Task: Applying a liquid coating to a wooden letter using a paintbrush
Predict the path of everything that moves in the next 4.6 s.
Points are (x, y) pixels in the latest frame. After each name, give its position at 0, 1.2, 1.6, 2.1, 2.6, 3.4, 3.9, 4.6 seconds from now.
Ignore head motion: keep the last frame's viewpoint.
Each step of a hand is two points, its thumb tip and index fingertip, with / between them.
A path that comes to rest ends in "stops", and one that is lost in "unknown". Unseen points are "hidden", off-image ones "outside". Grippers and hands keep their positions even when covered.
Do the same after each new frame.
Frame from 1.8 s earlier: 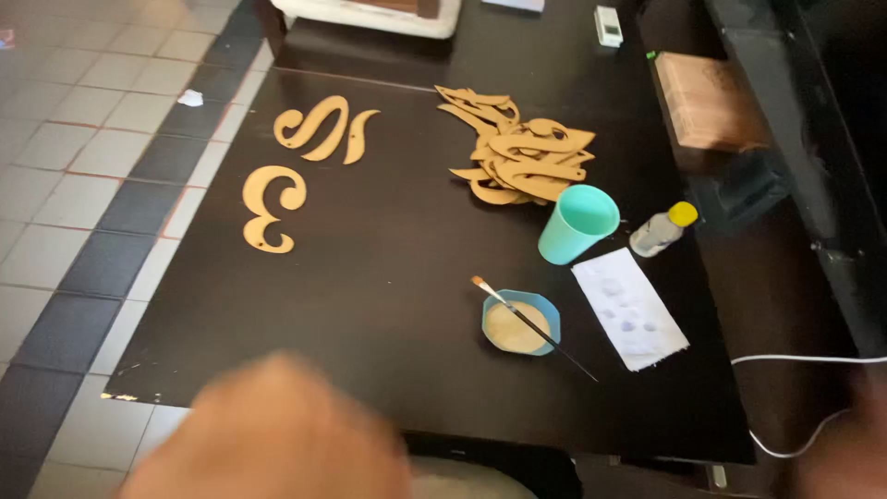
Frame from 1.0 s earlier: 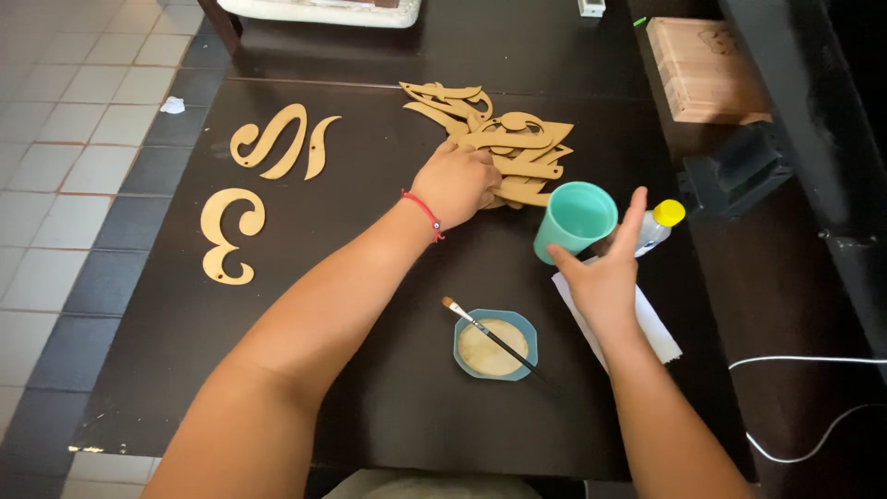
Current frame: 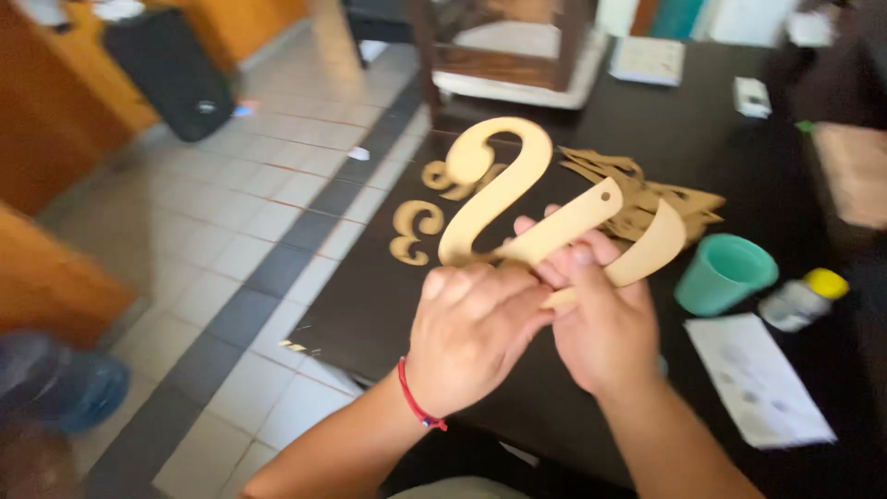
large wooden script letter W: (547, 233) (398, 323) (444, 322) (458, 308) (472, 306) (479, 310) (478, 315) (361, 329)
black-handled paintbrush: (638, 357) (638, 357) (641, 365) (754, 368) (763, 368) (739, 358) (750, 373) (564, 460)
left hand: (550, 319)/(548, 296) (411, 340)/(424, 307) (418, 331)/(462, 317) (421, 313)/(437, 286) (430, 316)/(452, 294) (440, 319)/(464, 300) (442, 319)/(467, 301) (338, 338)/(377, 303)
right hand: (572, 258)/(553, 222) (432, 441)/(433, 358) (637, 378)/(636, 352) (760, 375)/(729, 346) (708, 359)/(696, 357) (689, 356)/(688, 365) (700, 374)/(690, 385) (539, 439)/(534, 438)

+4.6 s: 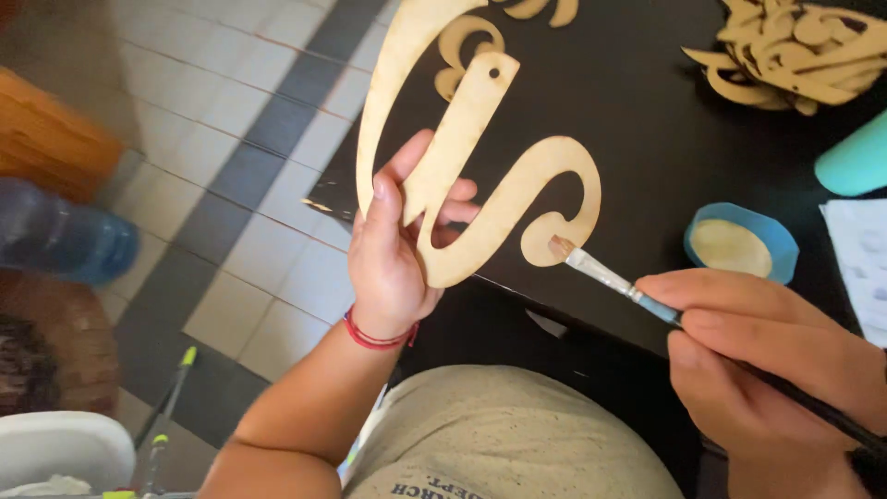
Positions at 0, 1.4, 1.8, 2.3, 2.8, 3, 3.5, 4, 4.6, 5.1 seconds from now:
large wooden script letter W: (446, 155) (395, 248) (413, 255) (419, 260) (428, 268) stops
black-handled paintbrush: (735, 355) outside outside outside outside outside outside outside outside outside
left hand: (381, 182)/(427, 139) (288, 306)/(370, 216) (291, 323)/(377, 234) (297, 324)/(385, 238) (301, 332)/(388, 248) (302, 338)/(392, 256) (302, 335)/(392, 257) (300, 338)/(388, 260) stops
right hand: (685, 325)/(690, 324) (506, 465)/(503, 462) (615, 443)/(621, 429) outside outside (575, 492)/(589, 484) (622, 469)/(614, 450) outside/(773, 489) (711, 488)/(730, 479) (707, 492)/outside

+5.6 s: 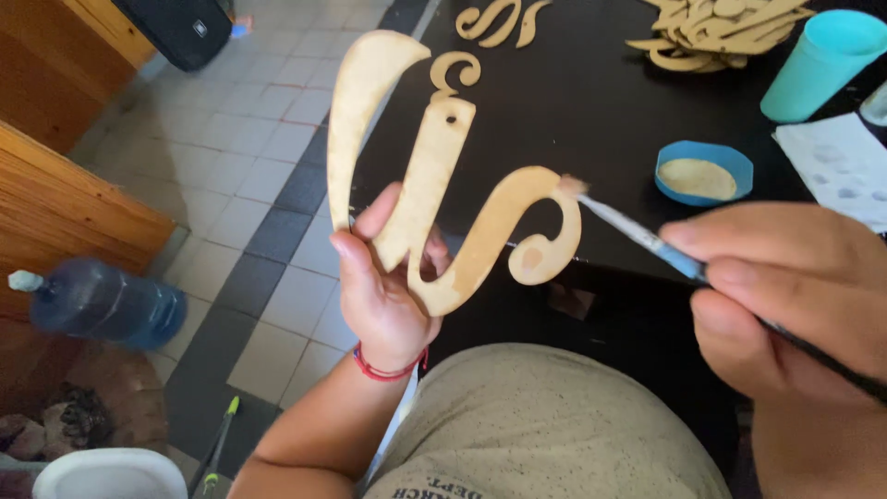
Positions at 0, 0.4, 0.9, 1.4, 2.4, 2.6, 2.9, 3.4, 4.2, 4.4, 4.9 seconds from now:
large wooden script letter W: (427, 183) (428, 184) (425, 181) (417, 178) (415, 173) (417, 175) (419, 177) (425, 182) (446, 181) (449, 188) (444, 182)
black-handled paintbrush: (748, 308) (752, 306) (753, 302) (737, 337) (674, 408) (697, 391) (695, 414) (679, 394) (695, 401) (715, 377) (711, 392)
left hand: (338, 243)/(396, 189) (342, 241)/(398, 185) (338, 235)/(400, 179) (335, 227)/(395, 174) (338, 225)/(395, 170) (337, 225)/(397, 170) (342, 225)/(399, 172) (346, 231)/(406, 173) (360, 229)/(425, 177) stops
right hand: (703, 277)/(713, 268) (706, 280)/(713, 270) (697, 272)/(705, 256) (684, 308)/(669, 296) (630, 355)/(634, 356) (641, 355)/(652, 345) (640, 369)/(653, 367) (617, 343)/(626, 343) (632, 349)/(643, 349) (654, 322)/(654, 339) (650, 335)/(657, 342)

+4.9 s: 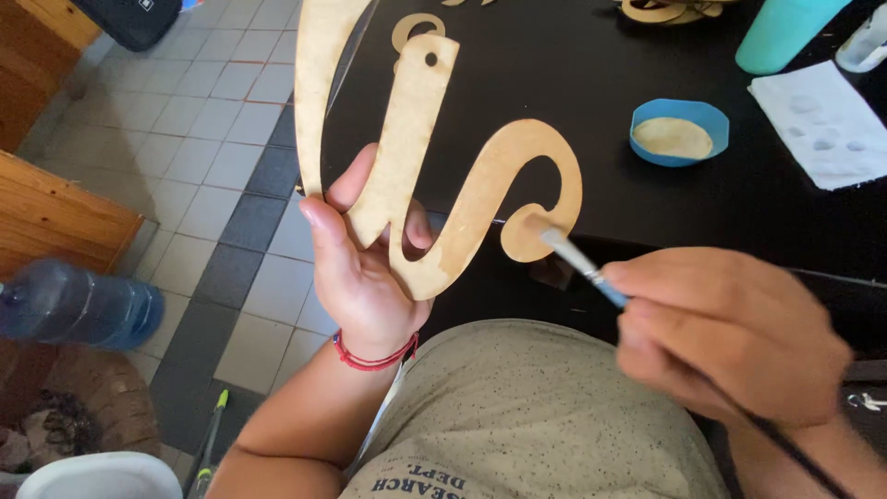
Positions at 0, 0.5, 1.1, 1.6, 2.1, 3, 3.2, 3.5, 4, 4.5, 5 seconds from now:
large wooden script letter W: (398, 155) (399, 154) (393, 156) (397, 161) (397, 161) (427, 186) (428, 186) (446, 196) (431, 182) (433, 180) (427, 172)
black-handled paintbrush: (686, 365) (669, 380) (691, 389) (682, 370) (681, 379) (771, 289) (772, 261) (771, 244) (627, 359) (563, 402) (565, 388)
left hand: (308, 209)/(376, 147) (310, 204)/(379, 145) (304, 209)/(374, 150) (307, 211)/(377, 153) (306, 213)/(377, 155) (330, 205)/(409, 166) (331, 205)/(410, 168) (345, 205)/(428, 177) (334, 206)/(412, 167) (327, 216)/(413, 170) (330, 218)/(407, 165)
right hand: (622, 308)/(630, 316) (615, 315)/(618, 338) (653, 353)/(642, 331) (614, 303)/(619, 327) (610, 334)/(623, 338) (733, 311)/(711, 265) (745, 261)/(758, 253) (722, 239)/(703, 234) (569, 354)/(569, 349) (530, 365)/(534, 356) (527, 367)/(520, 348)

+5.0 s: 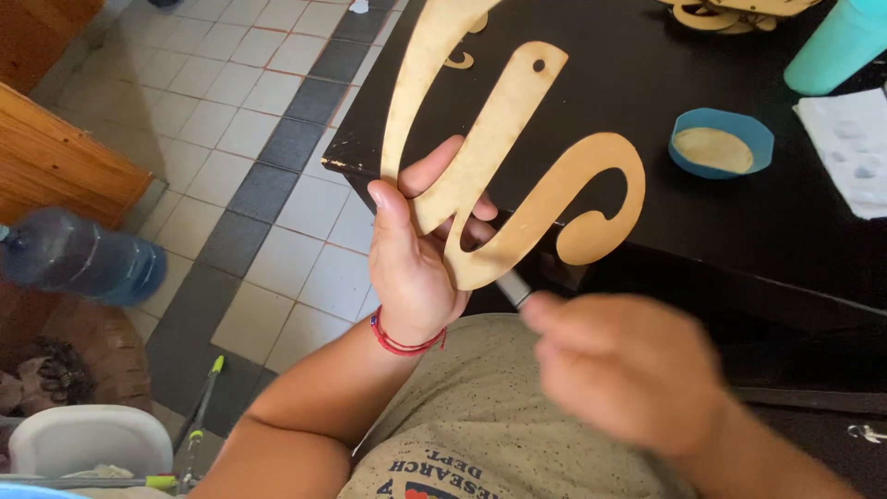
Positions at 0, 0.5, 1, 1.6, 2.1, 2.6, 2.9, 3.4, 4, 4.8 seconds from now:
large wooden script letter W: (478, 155) (474, 153) (475, 156) (456, 156) (459, 154) (461, 148) (460, 150) (481, 146) (481, 133) (486, 131)
black-handled paintbrush: (596, 388) (642, 371) (647, 366) (562, 373) (645, 382) (668, 372) (659, 391) (651, 371) (642, 370) (650, 373)
left hand: (376, 191)/(456, 146) (373, 194)/(449, 144) (372, 206)/(447, 149) (371, 211)/(437, 140) (373, 216)/(426, 137) (371, 195)/(434, 130) (365, 202)/(437, 134) (391, 191)/(445, 175) (415, 203)/(445, 208) (423, 208)/(454, 206)
right hand: (557, 363)/(553, 343) (566, 317)/(577, 308) (585, 315)/(592, 302) (520, 339)/(541, 322) (587, 347)/(581, 337) (603, 337)/(620, 324) (593, 355)/(608, 340) (600, 338)/(608, 327) (573, 321)/(594, 311) (591, 324)/(609, 316)

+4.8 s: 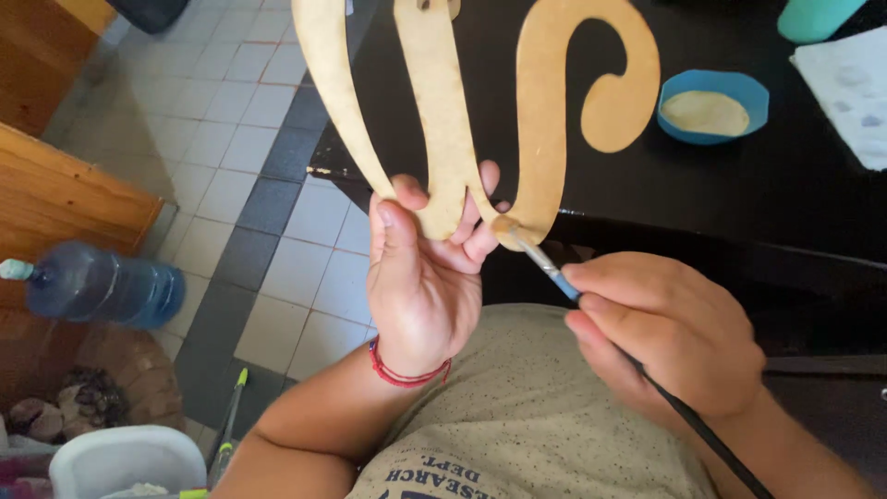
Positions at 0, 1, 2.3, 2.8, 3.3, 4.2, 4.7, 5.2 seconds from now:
large wooden script letter W: (448, 128) (442, 125) (476, 125) (483, 128) (485, 126) (487, 148) (484, 148) (486, 139)
black-handled paintbrush: (635, 363) (682, 376) (691, 390) (634, 385) (663, 375) (689, 393) (719, 372) (635, 393)
left hand: (393, 213)/(423, 208) (381, 194)/(412, 191) (398, 190)/(434, 192) (403, 191)/(436, 197) (405, 190)/(441, 198) (396, 194)/(433, 210) (396, 196)/(435, 209) (401, 193)/(439, 192)
right hand: (573, 317)/(589, 307) (619, 331)/(622, 319) (619, 341)/(645, 340) (588, 359)/(604, 355) (577, 346)/(598, 341) (623, 371)/(636, 354) (624, 324)/(646, 316) (562, 366)/(588, 355)

